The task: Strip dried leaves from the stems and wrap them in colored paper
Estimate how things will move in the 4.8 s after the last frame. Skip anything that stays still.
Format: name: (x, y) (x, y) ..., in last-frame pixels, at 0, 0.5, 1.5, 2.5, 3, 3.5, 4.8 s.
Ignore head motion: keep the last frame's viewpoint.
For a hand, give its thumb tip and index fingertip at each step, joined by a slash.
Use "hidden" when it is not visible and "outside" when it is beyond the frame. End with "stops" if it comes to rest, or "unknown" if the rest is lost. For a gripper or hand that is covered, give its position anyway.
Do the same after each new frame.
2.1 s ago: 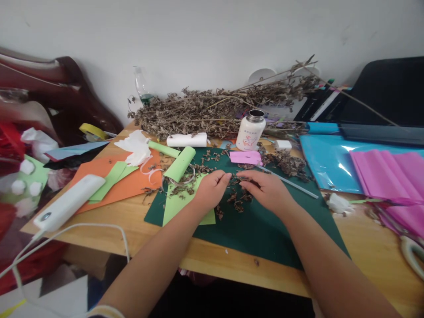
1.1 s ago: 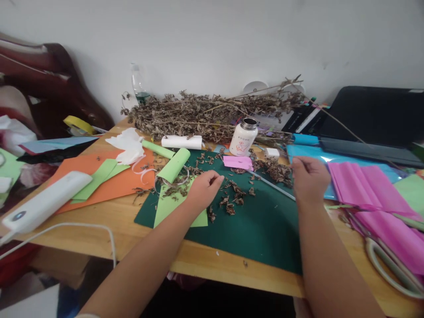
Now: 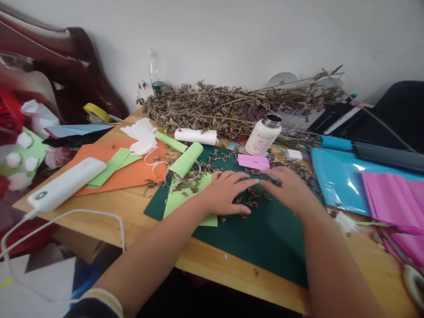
light blue straw: hidden hidden hidden hidden (323, 175) (272, 154) (265, 186)
small bunch of dried leafy sprigs: (249, 198) (247, 193) (243, 190) (245, 195) stops
left hand: (249, 209)/(254, 180) (242, 197)/(241, 197) (244, 184)/(245, 185) (240, 182)/(236, 196) (249, 187)/(239, 198) (245, 190)/(243, 183) (263, 228)/(273, 212)
right hand: (264, 181)/(263, 173) (257, 193)/(253, 194) (254, 191)/(245, 177) (283, 173)/(279, 173) (245, 196)/(238, 186) (289, 176)/(281, 170) (261, 187)/(253, 187)

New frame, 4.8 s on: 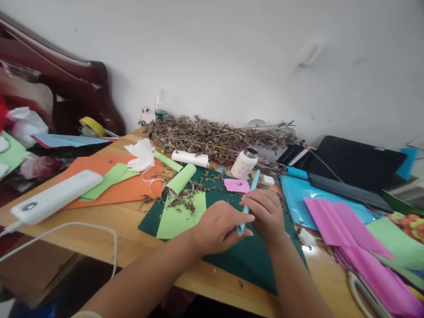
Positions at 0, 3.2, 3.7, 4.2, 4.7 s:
left hand: (247, 233)/(254, 221) (227, 199)/(234, 189) (216, 186)/(217, 178) (231, 224)/(227, 202) (228, 222)/(228, 203)

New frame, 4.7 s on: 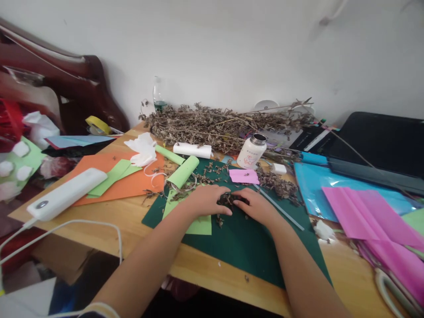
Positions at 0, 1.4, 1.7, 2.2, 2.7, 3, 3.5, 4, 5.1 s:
small bunch of dried leafy sprigs: (232, 201) (237, 208) (236, 206) (236, 204) (238, 201) (240, 202) (240, 205) (234, 208) (235, 204)
left hand: (232, 216)/(231, 195) (234, 218)/(236, 199) (235, 217)/(236, 192) (233, 218)/(229, 201) (239, 207)/(236, 195) (239, 204)/(242, 192) (238, 202)/(241, 198) (233, 211)/(234, 214) (230, 194)/(227, 195)
right hand: (236, 201)/(231, 195) (251, 202)/(251, 204) (249, 201)/(247, 196) (240, 211)/(237, 205) (245, 202)/(244, 200) (247, 204)/(245, 199) (245, 201)/(241, 198) (288, 181)/(282, 171) (239, 199)/(236, 199)

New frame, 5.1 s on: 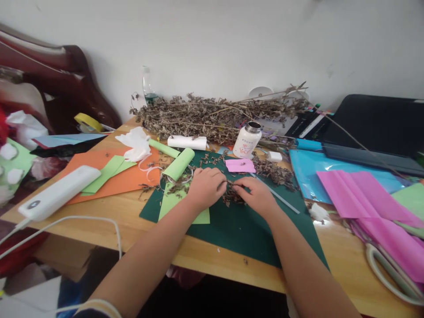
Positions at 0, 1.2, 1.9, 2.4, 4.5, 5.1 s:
left hand: (226, 183)/(223, 184) (226, 184)/(225, 184) (234, 188)/(233, 193) (210, 169)/(213, 174) (227, 184)/(228, 186) (234, 186)/(230, 194)
right hand: (235, 187)/(232, 188) (240, 183)/(237, 188) (240, 188)/(246, 199) (261, 180)/(263, 190) (309, 171)/(322, 157) (222, 199)/(224, 188)

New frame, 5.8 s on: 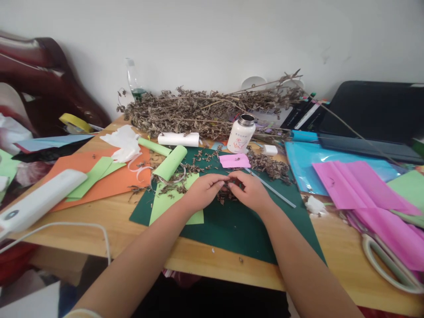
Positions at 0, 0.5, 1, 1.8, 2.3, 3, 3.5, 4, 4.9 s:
small bunch of dried leafy sprigs: (226, 191) (233, 197) (225, 187) (227, 179) (225, 186) (221, 188) (230, 192) (226, 187) (227, 196)
left hand: (223, 182)/(231, 181) (232, 203)/(238, 193) (225, 185)/(226, 188) (220, 178)/(220, 176) (221, 179)/(220, 183) (213, 170)/(212, 176) (224, 186)/(222, 190) (226, 185)/(223, 186) (223, 181)/(223, 177)
right hand: (230, 185)/(226, 179) (277, 163)/(277, 151) (223, 191)/(222, 182) (237, 177)/(236, 181) (225, 191)/(225, 189) (231, 183)/(231, 189) (243, 174)/(238, 176) (226, 181)/(225, 184) (277, 163)/(276, 173)

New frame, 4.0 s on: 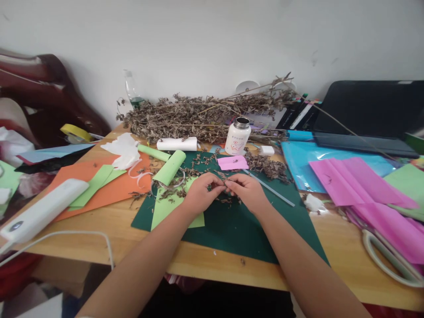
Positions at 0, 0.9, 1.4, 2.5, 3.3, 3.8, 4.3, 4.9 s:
small bunch of dried leafy sprigs: (225, 189) (226, 198) (223, 191) (226, 193) (229, 190) (224, 193) (220, 190) (231, 199)
left hand: (224, 187)/(222, 188) (222, 184)/(221, 179) (229, 193)/(227, 180) (227, 190)/(226, 191) (225, 189)/(221, 192) (226, 186)/(219, 190) (215, 169)/(216, 191) (222, 183)/(229, 178)
right hand: (225, 183)/(224, 186) (273, 163)/(274, 173) (227, 191)/(230, 196) (229, 191)/(233, 200) (238, 185)/(239, 194) (225, 187)/(217, 181) (221, 185)/(216, 180) (268, 162)/(266, 163)

